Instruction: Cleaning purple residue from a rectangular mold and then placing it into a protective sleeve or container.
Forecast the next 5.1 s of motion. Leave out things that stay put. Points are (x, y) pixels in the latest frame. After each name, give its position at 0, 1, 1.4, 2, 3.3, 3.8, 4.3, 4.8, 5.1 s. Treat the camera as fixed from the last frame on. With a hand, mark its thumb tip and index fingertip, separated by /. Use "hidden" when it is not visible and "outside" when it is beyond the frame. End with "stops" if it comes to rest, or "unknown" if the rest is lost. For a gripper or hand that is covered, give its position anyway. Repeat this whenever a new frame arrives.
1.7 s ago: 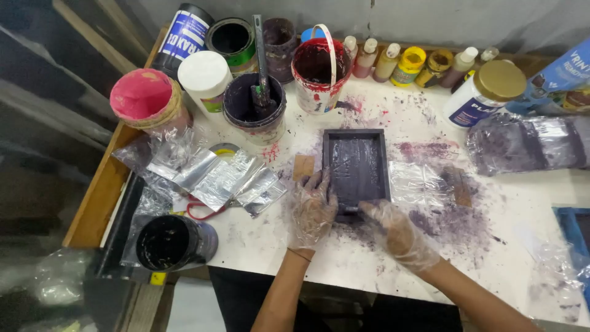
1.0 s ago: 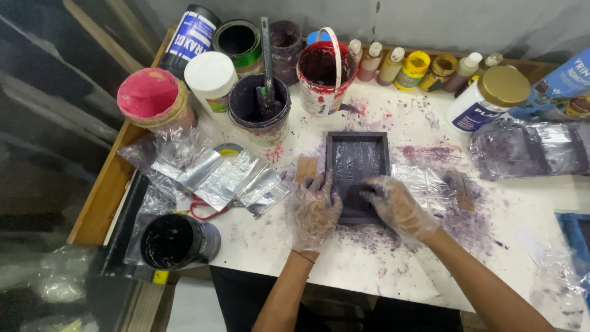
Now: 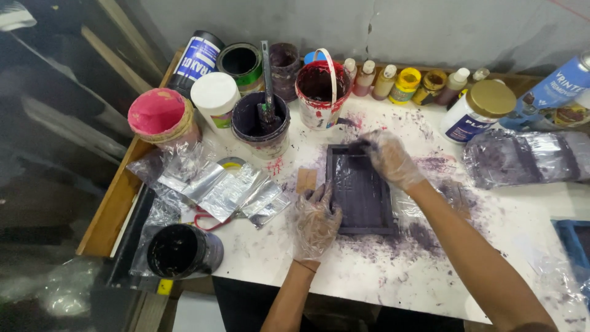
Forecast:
dark purple rectangular frame: (360, 189) (356, 187) (356, 188) (357, 187) (356, 187) (356, 188) (347, 188) (331, 190) (389, 196)
small dark squeegee: (360, 148) (357, 178) (349, 175) (356, 199) (364, 177) (369, 162) stops
left hand: (335, 211)/(333, 187) (336, 213)/(331, 187) (336, 211)/(330, 183) (337, 211)/(332, 185) (333, 207)/(325, 185) (337, 195)/(321, 175) (324, 191)/(316, 176) (309, 201)/(296, 183) (374, 201)/(360, 199)
right hand: (361, 149)/(357, 144) (368, 187)/(359, 173) (364, 180)/(365, 180) (361, 198)/(354, 184) (360, 179)/(352, 160) (400, 179)/(398, 158) (421, 212)/(417, 184) (423, 212)/(422, 180) (426, 211)/(425, 181)

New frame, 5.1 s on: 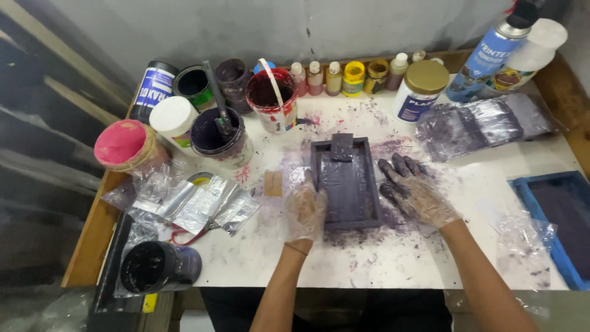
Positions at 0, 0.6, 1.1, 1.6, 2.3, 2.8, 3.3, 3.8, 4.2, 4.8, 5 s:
small dark squeegee: (342, 147) (342, 147) (342, 147) (349, 142) (347, 210) (343, 163) (347, 160) (345, 203) (340, 154) (341, 170) (329, 139)
left hand: (330, 189)/(320, 190) (332, 190)/(321, 178) (336, 196)/(323, 173) (342, 193)/(322, 170) (331, 194)/(323, 170) (329, 192)/(325, 173) (329, 190)/(326, 175) (332, 194)/(325, 174) stops
right hand: (385, 191)/(380, 163) (390, 193)/(381, 165) (384, 167)/(376, 142) (357, 148)/(348, 132) (368, 221)/(357, 219) (348, 170)/(341, 163) (365, 170)/(355, 165) (373, 208)/(364, 199) (365, 169)/(353, 163) (364, 174)/(363, 157) (356, 145)/(347, 138)

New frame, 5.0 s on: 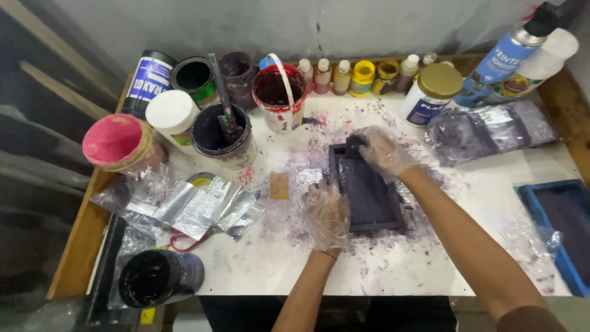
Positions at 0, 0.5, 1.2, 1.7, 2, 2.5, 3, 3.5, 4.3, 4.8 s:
dark purple rectangular frame: (366, 186) (365, 187) (367, 184) (422, 185) (402, 187) (394, 187) stops
small dark squeegee: (355, 147) (410, 152) (410, 152) (410, 152) (410, 152) (410, 152) (422, 141) (404, 149) (399, 160) (399, 215)
left hand: (345, 198)/(334, 180) (341, 192)/(338, 190) (308, 194)/(306, 178) (308, 199)/(304, 173) (306, 199)/(306, 175) (307, 193)/(307, 171) (405, 236)/(412, 221) (408, 231)/(408, 221) (396, 232)/(392, 213) (397, 225)/(392, 211)
right hand: (364, 150)/(355, 141) (375, 155)/(373, 135) (387, 190)/(395, 175) (452, 187)/(460, 172) (426, 189)/(431, 176) (416, 183)/(422, 170) (405, 156)/(390, 132) (400, 162)/(384, 152) (402, 171)/(392, 159) (415, 229)/(401, 216)

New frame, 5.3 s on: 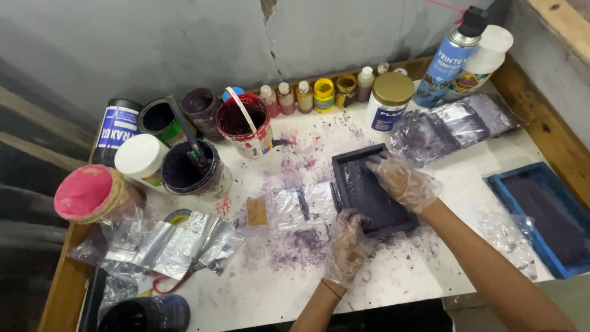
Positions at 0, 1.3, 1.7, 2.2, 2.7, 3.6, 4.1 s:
dark purple rectangular frame: (373, 191) (370, 192) (369, 190) (374, 194) (372, 192) (420, 177) (339, 166)
small dark squeegee: (369, 166) (369, 203) (374, 224) (357, 153) (289, 151) stops
left hand: (380, 236)/(367, 222) (379, 234)/(368, 220) (366, 225)/(362, 203) (375, 227)/(364, 214) (286, 215)/(288, 199) (283, 217)/(275, 193) (274, 211)/(268, 190)
right hand: (384, 173)/(365, 165) (380, 217)/(366, 205) (390, 218)/(379, 208) (370, 154)/(352, 138) (402, 187)/(407, 165) (447, 179)/(448, 171) (354, 139)/(351, 133)

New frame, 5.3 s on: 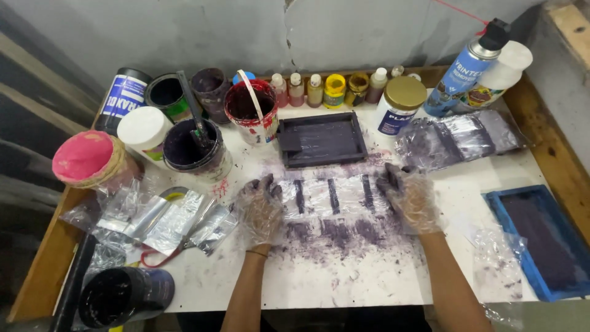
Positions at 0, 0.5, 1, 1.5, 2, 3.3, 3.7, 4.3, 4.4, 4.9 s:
clear plastic sleeve: (333, 196) (331, 190) (341, 188) (481, 150) (478, 130) (442, 144) stops
left hand: (278, 189)/(270, 178) (272, 185)/(265, 173) (282, 185)/(258, 163) (404, 157)/(393, 135) (440, 133)/(429, 116) (395, 176)/(391, 155) (307, 218)/(277, 183) (215, 258)/(193, 246) (221, 257)/(205, 247) (211, 254)/(189, 243)
right hand: (380, 186)/(381, 170) (380, 179)/(380, 172) (399, 176)/(406, 159) (553, 140)/(551, 132) (529, 101)/(549, 93) (483, 141)/(479, 137) (351, 196)/(346, 174) (207, 194)/(196, 185) (206, 192)/(197, 181) (202, 201)/(198, 195)

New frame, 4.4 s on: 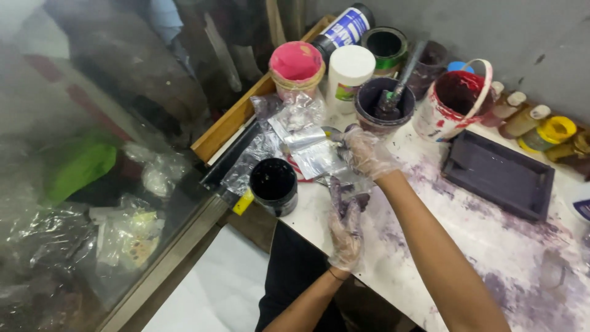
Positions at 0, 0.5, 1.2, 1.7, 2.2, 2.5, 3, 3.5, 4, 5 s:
clear plastic sleeve: (343, 170) (342, 171) (346, 180) (363, 191) (379, 188) (402, 206) (426, 219) (446, 222) (477, 217) (474, 227)
clear plastic sleeve: hidden hidden hidden hidden hidden (361, 184) (352, 181) (331, 166) (347, 173) (347, 173)
left hand: (352, 207)/(338, 191) (348, 199)/(330, 179) (344, 192)/(354, 183) (353, 205)/(346, 200) (332, 163)/(331, 166) (343, 164)/(331, 154) (423, 223)/(434, 201) (379, 173)/(378, 153) (417, 195)/(416, 176) (417, 159)/(407, 161)
right hand: (341, 147)/(341, 133) (342, 153)/(342, 145) (359, 196)/(359, 192) (394, 229)/(390, 216) (425, 219)/(425, 204) (445, 234)/(446, 220) (480, 238)/(472, 222) (529, 254)/(527, 243) (555, 250)/(558, 233) (541, 267)/(550, 254)

